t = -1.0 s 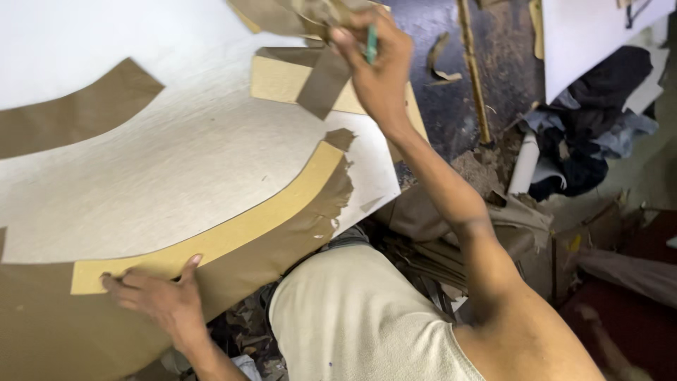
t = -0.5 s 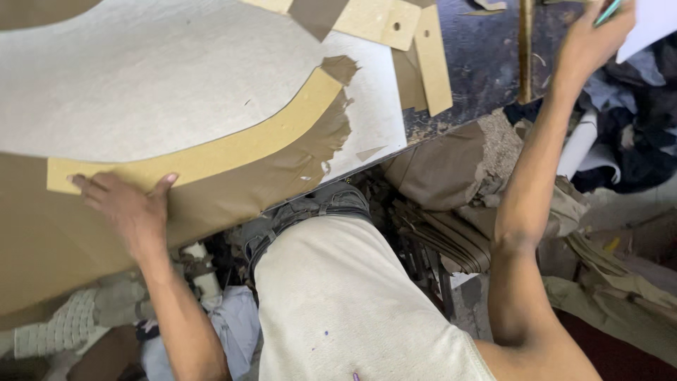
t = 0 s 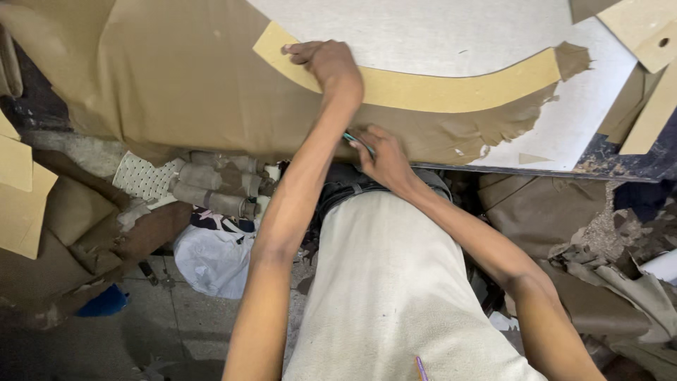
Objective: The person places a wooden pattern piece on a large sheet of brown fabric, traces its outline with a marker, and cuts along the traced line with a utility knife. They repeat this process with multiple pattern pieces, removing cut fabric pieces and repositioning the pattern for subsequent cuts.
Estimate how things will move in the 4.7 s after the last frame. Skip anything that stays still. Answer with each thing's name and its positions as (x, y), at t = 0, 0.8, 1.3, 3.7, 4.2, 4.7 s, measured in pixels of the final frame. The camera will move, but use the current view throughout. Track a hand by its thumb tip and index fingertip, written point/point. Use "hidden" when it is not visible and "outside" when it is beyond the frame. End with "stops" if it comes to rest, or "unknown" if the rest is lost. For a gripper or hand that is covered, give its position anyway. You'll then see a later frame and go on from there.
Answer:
curved yellow pattern piece: (407, 92) (407, 92) (407, 92) (384, 91) (110, 95) hidden
teal utility knife: (353, 141) (281, 62) hidden hidden hidden outside
left hand: (309, 59)/(292, 37) (365, 70)/(354, 59) (337, 75)/(321, 61) (374, 77)/(376, 53) (138, 160)/(131, 147) unknown
right hand: (359, 144)/(353, 128) (291, 75)/(275, 45) (375, 143)/(370, 118) unknown

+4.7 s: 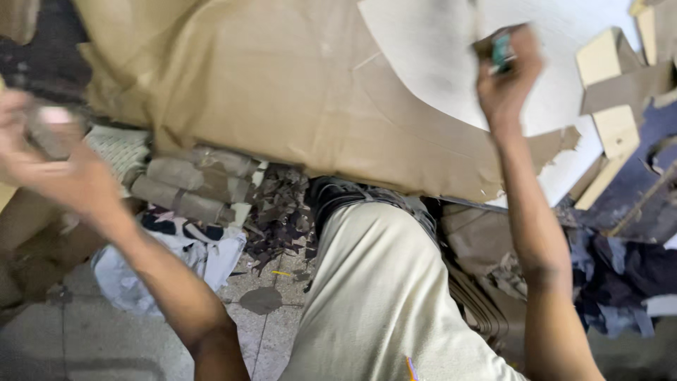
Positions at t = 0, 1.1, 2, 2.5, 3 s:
teal utility knife: (500, 51) (539, 144) (506, 140) (512, 152) (511, 153)
curved brown fabric strip: hidden (413, 131) (442, 136) (628, 138) hidden
right hand: (484, 53)/(499, 37) (519, 148)/(542, 144) (492, 148)/(505, 144) (502, 154)/(508, 147) (506, 151)/(511, 142)

